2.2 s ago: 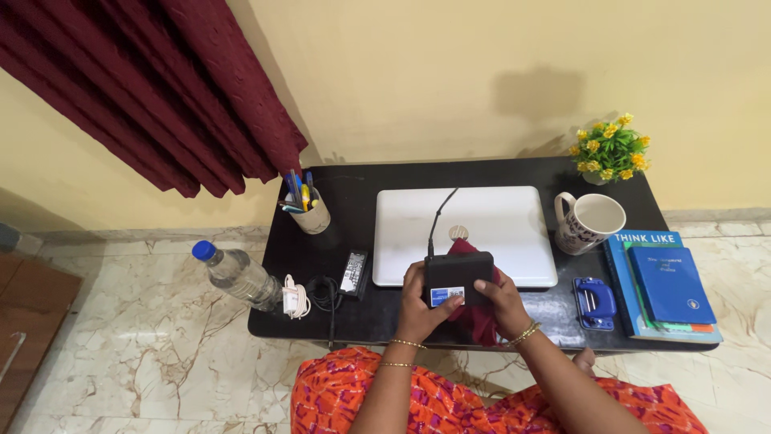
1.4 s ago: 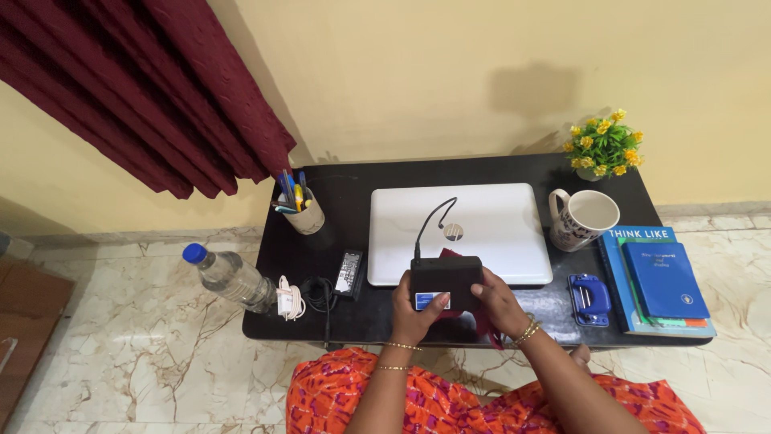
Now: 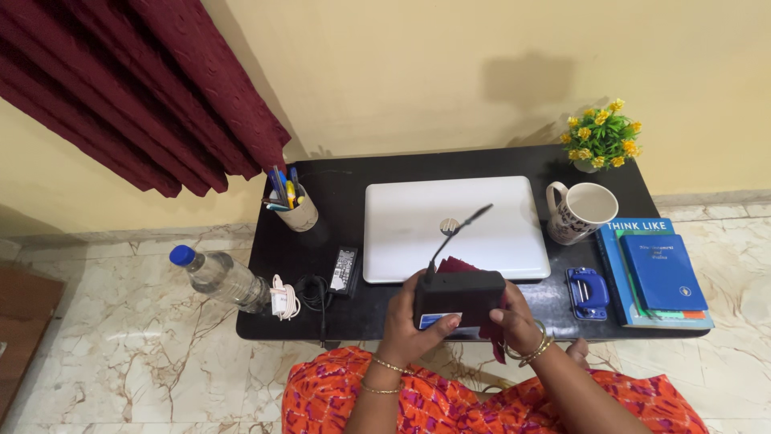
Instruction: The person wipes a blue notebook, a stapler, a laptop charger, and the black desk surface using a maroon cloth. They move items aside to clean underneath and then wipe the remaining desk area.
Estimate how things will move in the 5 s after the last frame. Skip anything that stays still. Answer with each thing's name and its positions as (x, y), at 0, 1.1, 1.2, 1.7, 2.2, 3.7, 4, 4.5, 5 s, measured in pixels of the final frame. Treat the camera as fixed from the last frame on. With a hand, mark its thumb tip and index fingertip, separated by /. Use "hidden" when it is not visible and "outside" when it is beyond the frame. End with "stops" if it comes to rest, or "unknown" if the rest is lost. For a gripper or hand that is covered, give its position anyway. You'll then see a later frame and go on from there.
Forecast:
black external hard drive with cable: (459, 299) (453, 290) (448, 283) (434, 272) (432, 279) (408, 279) (422, 277) (410, 276) (407, 272)
maroon cloth: (472, 275) (458, 270) (454, 264) (457, 269) (446, 266) (419, 282) (424, 285) (428, 286) (420, 286)
left hand: (458, 319)/(434, 271) (453, 307)/(434, 283) (451, 300)/(431, 281) (431, 292)/(425, 266) (431, 297)/(429, 265) (430, 282)/(418, 263) (430, 282)/(420, 262) (386, 274)/(400, 261) (385, 273)/(398, 260)
right hand: (494, 313)/(476, 281) (474, 297)/(475, 263) (471, 288)/(476, 259) (465, 296)/(457, 271) (460, 289)/(449, 257) (447, 316)/(423, 272) (459, 299)/(439, 255) (450, 309)/(424, 269) (448, 310)/(420, 268)

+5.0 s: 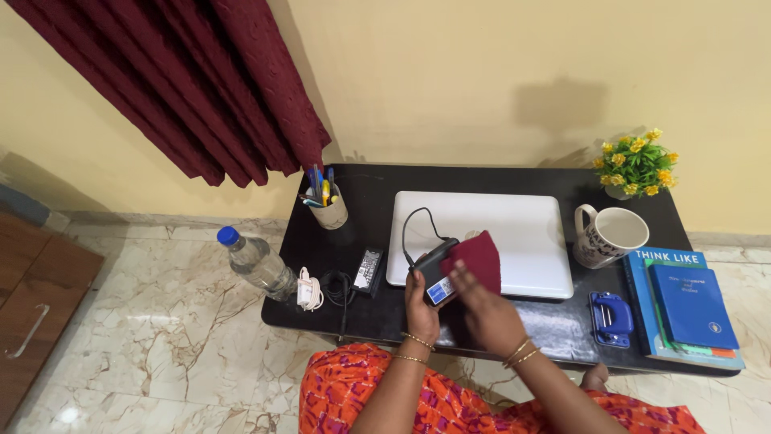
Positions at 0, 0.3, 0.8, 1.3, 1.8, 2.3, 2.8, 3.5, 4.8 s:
black external hard drive with cable: (436, 274) (437, 259) (446, 277) (476, 311) (457, 299) (416, 258) (422, 263) (439, 264) (437, 271)
maroon cloth: (477, 264) (461, 280) (494, 270) (484, 283) (484, 283) (484, 283) (484, 283) (484, 283) (480, 294)
left hand: (415, 272)/(427, 261) (412, 269)/(424, 257) (410, 272)/(427, 260) (449, 284)/(467, 283) (421, 277)/(448, 273) (397, 267)/(404, 262) (397, 267)/(410, 262) (410, 267)/(442, 266) (413, 267)/(424, 260)
right hand: (473, 314)/(450, 270) (461, 332)/(437, 290) (498, 289)/(495, 254) (491, 274)/(511, 234) (480, 282)/(482, 278) (473, 299)/(466, 281) (477, 295)/(468, 284) (449, 317)/(453, 309) (484, 302)/(505, 271)

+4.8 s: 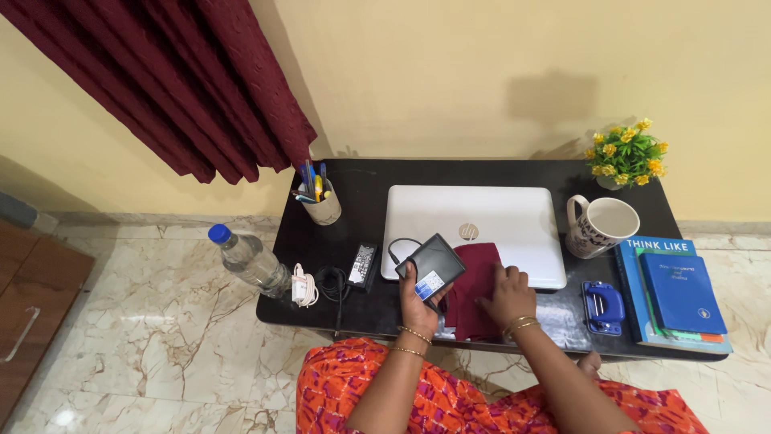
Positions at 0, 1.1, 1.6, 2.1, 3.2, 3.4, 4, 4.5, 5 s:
black external hard drive with cable: (431, 266) (447, 277) (451, 286) (465, 292) (474, 298) (478, 292) (492, 294) stops
maroon cloth: (473, 289) (470, 240) (489, 264) (487, 266) (485, 283) (493, 271) (521, 260) stops
left hand: (407, 264)/(418, 256) (422, 275)/(437, 265) (435, 283)/(450, 272) (430, 278)/(450, 270) (454, 274)/(460, 277) (451, 273)/(462, 274) (466, 290)/(475, 272) stops
right hand: (479, 296)/(499, 265) (459, 290)/(463, 251) (459, 292)/(473, 260) (503, 258)/(491, 262) (500, 262)/(476, 270) (511, 255)/(495, 262) (524, 245)/(505, 260) stops

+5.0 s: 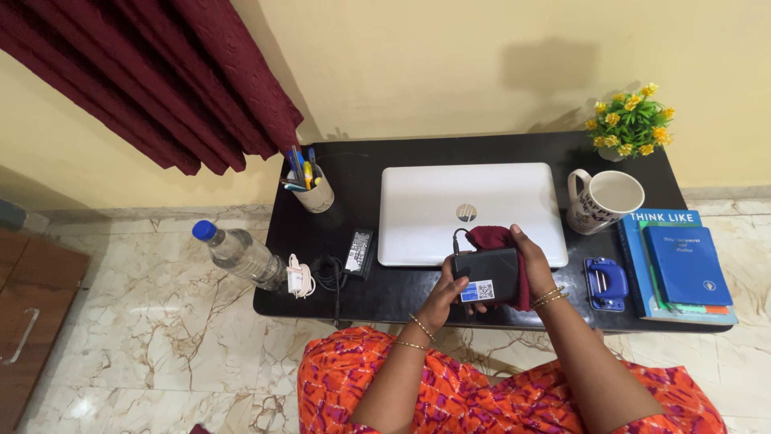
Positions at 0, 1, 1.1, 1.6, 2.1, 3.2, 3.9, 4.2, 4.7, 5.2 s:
black external hard drive with cable: (485, 276) (481, 273) (478, 276) (481, 275) (464, 262) (361, 165) stops
maroon cloth: (506, 248) (513, 244) (505, 245) (502, 246) (501, 249) (493, 254) (475, 251) (473, 257) (474, 261) (476, 268)
left hand: (464, 277)/(467, 256) (483, 289)/(461, 254) (483, 290)/(461, 256) (484, 290)/(463, 259) (463, 271)/(448, 254) (356, 153)/(347, 167) (355, 153)/(349, 170) (354, 158)/(337, 169) (361, 168)/(338, 163) (407, 225)/(403, 211)
right hand: (517, 227)/(497, 242) (517, 227)/(513, 232) (510, 231)/(503, 232) (525, 228)/(510, 234) (507, 234)/(506, 237) (494, 237)/(494, 241) (478, 245)/(479, 243) (476, 249)/(476, 248) stops

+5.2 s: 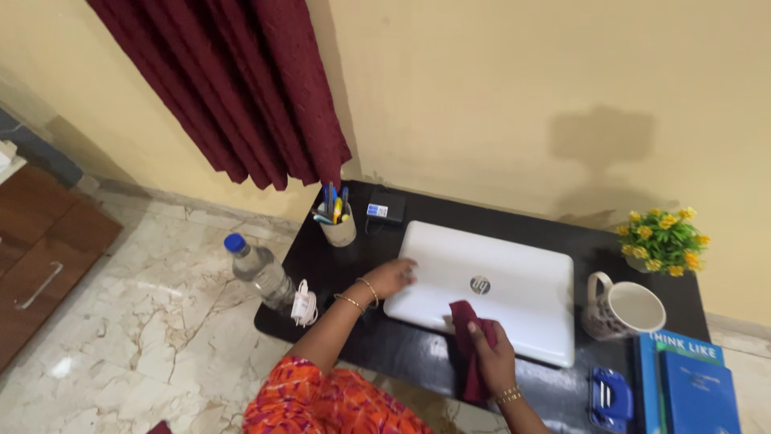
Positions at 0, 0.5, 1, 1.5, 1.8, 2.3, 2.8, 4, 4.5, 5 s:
maroon cloth: (471, 345) (486, 346) (481, 356) (466, 385) (471, 385) (465, 381) (464, 382) (457, 364) (465, 368) (469, 380)
beige pen holder with pens: (339, 225) (339, 225) (339, 225) (339, 225) (341, 228) (339, 233) (346, 232) (710, 403) (712, 410) (712, 410)
left hand: (414, 281)/(415, 265) (426, 394)/(428, 370) (367, 358)/(368, 339) (343, 267)/(342, 240) (339, 239)/(338, 222) (340, 233)/(338, 228) (343, 232)/(338, 225) (744, 427)/(730, 417) (672, 426)/(685, 404) (374, 313)/(364, 282)
right hand: (473, 325)/(475, 325) (488, 330)/(505, 315) (471, 341)/(485, 333) (450, 369)/(460, 358) (452, 367)/(459, 362) (450, 365)/(458, 362) (450, 369)/(456, 362) (462, 387)/(466, 373) (456, 369)/(459, 362) (458, 368)/(467, 362)

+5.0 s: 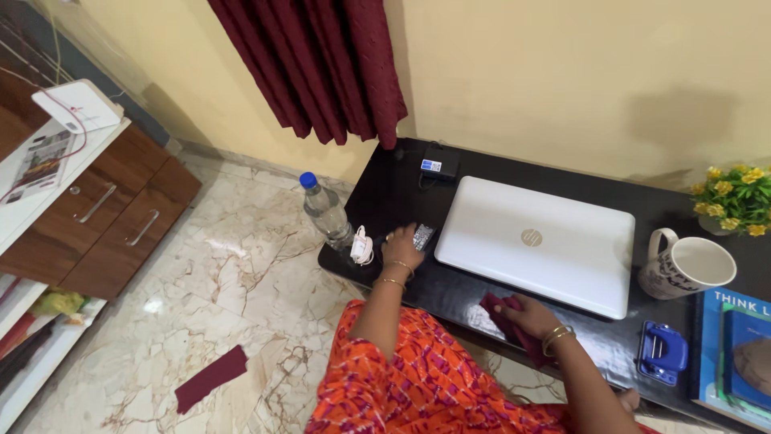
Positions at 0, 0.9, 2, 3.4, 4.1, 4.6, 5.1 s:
maroon cloth: (508, 321) (520, 324) (530, 361) (498, 331) (494, 320) (493, 320) (512, 334)
black laptop charger: (420, 239) (436, 214) (677, 287) (611, 275) stops
white charger with coiled cable: (361, 247) (361, 247) (361, 247) (361, 247) (361, 242) (397, 239) (534, 250)
left hand: (420, 252)/(413, 223) (452, 232)/(425, 204) (650, 304)/(674, 269) (548, 259)/(548, 235) (373, 246)/(348, 250) (407, 248)/(385, 245) (543, 268)/(520, 255)

